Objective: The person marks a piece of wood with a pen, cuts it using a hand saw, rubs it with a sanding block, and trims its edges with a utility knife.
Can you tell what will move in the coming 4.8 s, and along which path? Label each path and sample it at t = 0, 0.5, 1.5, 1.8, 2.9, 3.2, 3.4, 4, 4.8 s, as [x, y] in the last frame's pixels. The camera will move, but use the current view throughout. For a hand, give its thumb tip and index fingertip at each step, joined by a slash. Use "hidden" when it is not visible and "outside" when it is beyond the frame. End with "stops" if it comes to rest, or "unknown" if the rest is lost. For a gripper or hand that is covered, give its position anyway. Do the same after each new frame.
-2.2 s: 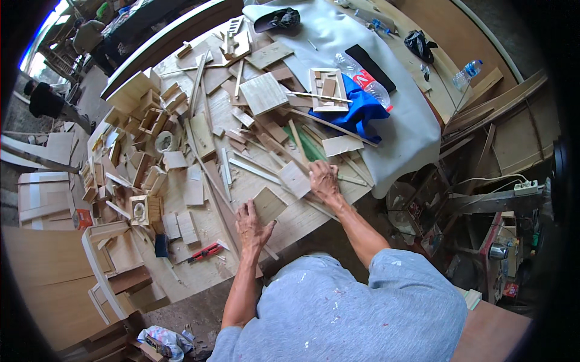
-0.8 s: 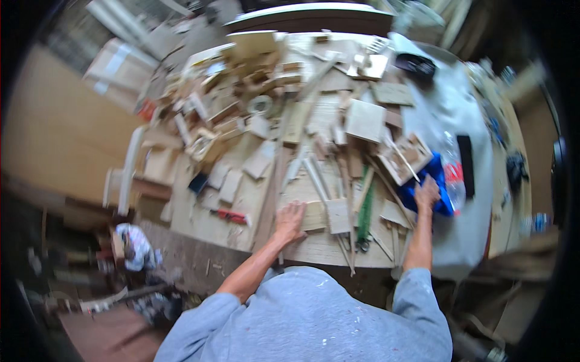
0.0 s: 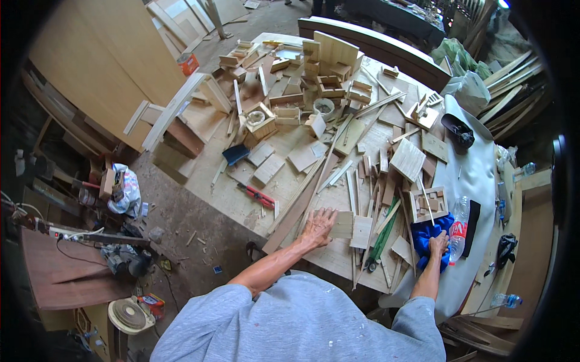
small rectangular wooden board: [340, 224] [333, 228] [149, 192] [138, 168] [190, 67] [217, 45] [236, 36] [268, 47] [277, 45]
left hand: [329, 240]/[335, 211] [324, 243]/[330, 213] [146, 200]/[145, 188] [136, 176]/[137, 168] [188, 66]/[193, 66] [214, 45]/[218, 46] [233, 35]/[235, 37] [270, 43]/[271, 45] [272, 46]/[277, 48]
right hand: [433, 240]/[443, 233] [439, 236]/[450, 231] [163, 198]/[165, 183] [145, 176]/[147, 161] [186, 79]/[194, 75] [214, 55]/[220, 52] [232, 46]/[238, 46] [259, 55]/[263, 57] [273, 36]/[275, 38]

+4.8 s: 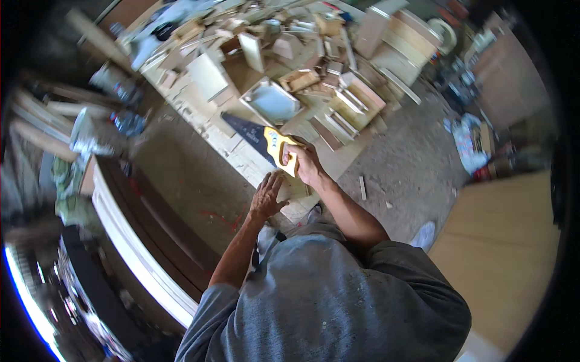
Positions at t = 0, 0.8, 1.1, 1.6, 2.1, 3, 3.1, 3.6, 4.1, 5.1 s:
small rectangular wooden board: [279, 188] [306, 185] [309, 189] [312, 187] [311, 187] [318, 181] stops
hand saw with yellow handle: [265, 141] [339, 251] [327, 229] [322, 217] [313, 216] [320, 211] [317, 212] [313, 214] [315, 223] [302, 225]
left hand: [287, 204]/[282, 176] [311, 198]/[321, 178] [319, 197]/[327, 184] [325, 195]/[329, 185] [322, 196]/[328, 184] [324, 197]/[336, 178] stops
right hand: [286, 148]/[283, 143] [322, 287]/[332, 275] [302, 258]/[315, 253] [296, 244]/[311, 240] [283, 243]/[300, 241] [289, 239]/[305, 237] [287, 239]/[303, 236] [286, 238]/[300, 236] [293, 243]/[305, 240] [279, 250]/[291, 247]

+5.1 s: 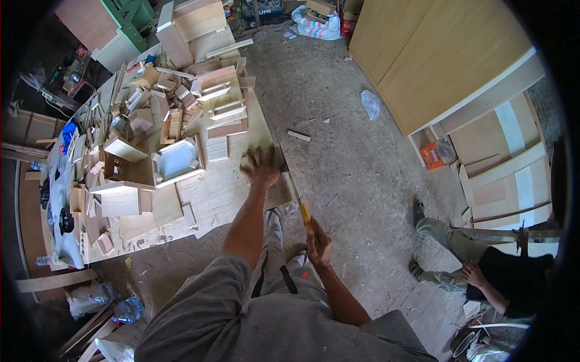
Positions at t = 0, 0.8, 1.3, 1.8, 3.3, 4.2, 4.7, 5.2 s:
hand saw with yellow handle: [297, 195] [301, 205] [303, 200] [301, 197] [299, 185] [303, 205] stops
right hand: [310, 229]/[314, 217] [316, 238]/[318, 226] [318, 236]/[320, 223] [316, 232]/[318, 221] [310, 219]/[313, 208] [315, 236]/[319, 223] [318, 231]/[321, 220] [320, 239]/[323, 226]

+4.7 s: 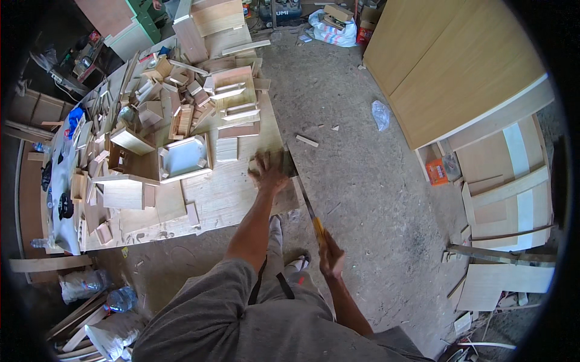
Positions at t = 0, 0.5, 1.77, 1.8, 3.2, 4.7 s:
hand saw with yellow handle: [311, 208] [310, 211] [305, 202] [305, 194] [306, 209] [309, 211]

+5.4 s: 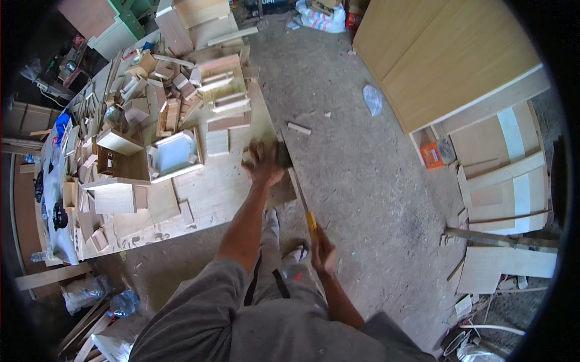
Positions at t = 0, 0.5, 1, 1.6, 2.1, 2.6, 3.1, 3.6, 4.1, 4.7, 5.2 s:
hand saw with yellow handle: [304, 201] [301, 189] [300, 183] [296, 170] [303, 197] [299, 177] [298, 171] [301, 177] [307, 192] [305, 196] [302, 180]
left hand: [281, 167]/[276, 144] [282, 165]/[276, 144] [281, 165]/[277, 142] [281, 165]/[274, 141] [280, 165]/[275, 144] [280, 163]/[275, 143] [280, 158]/[274, 138] [279, 148]/[275, 139] [275, 152]/[273, 138] stops
right hand: [315, 235]/[319, 221] [313, 230]/[318, 216] [311, 222]/[314, 209] [311, 214]/[315, 201] [313, 229]/[318, 215] [315, 220]/[319, 207] [312, 205]/[315, 192] [312, 219]/[316, 206] [320, 229]/[322, 214] [317, 231]/[319, 218] [316, 219]/[318, 206]

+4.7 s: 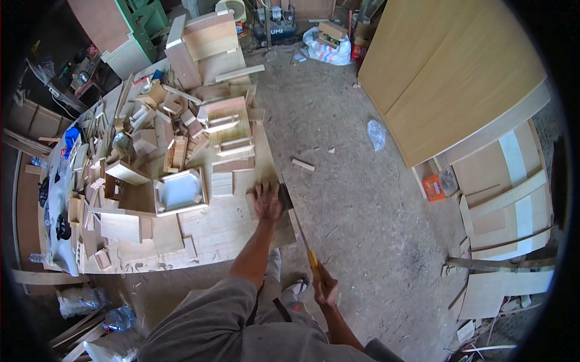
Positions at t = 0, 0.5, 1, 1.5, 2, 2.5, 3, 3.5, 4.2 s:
hand saw with yellow handle: [304, 239] [303, 223] [301, 220] [304, 238] [299, 209] [304, 240] [304, 227] [296, 210] [292, 195]
right hand: [314, 272]/[317, 260] [314, 261]/[317, 248] [313, 259]/[316, 247] [315, 266]/[320, 253] [311, 257]/[316, 244] [317, 270]/[321, 256] [317, 262]/[319, 250] [308, 245]/[312, 231] [307, 226]/[312, 214]

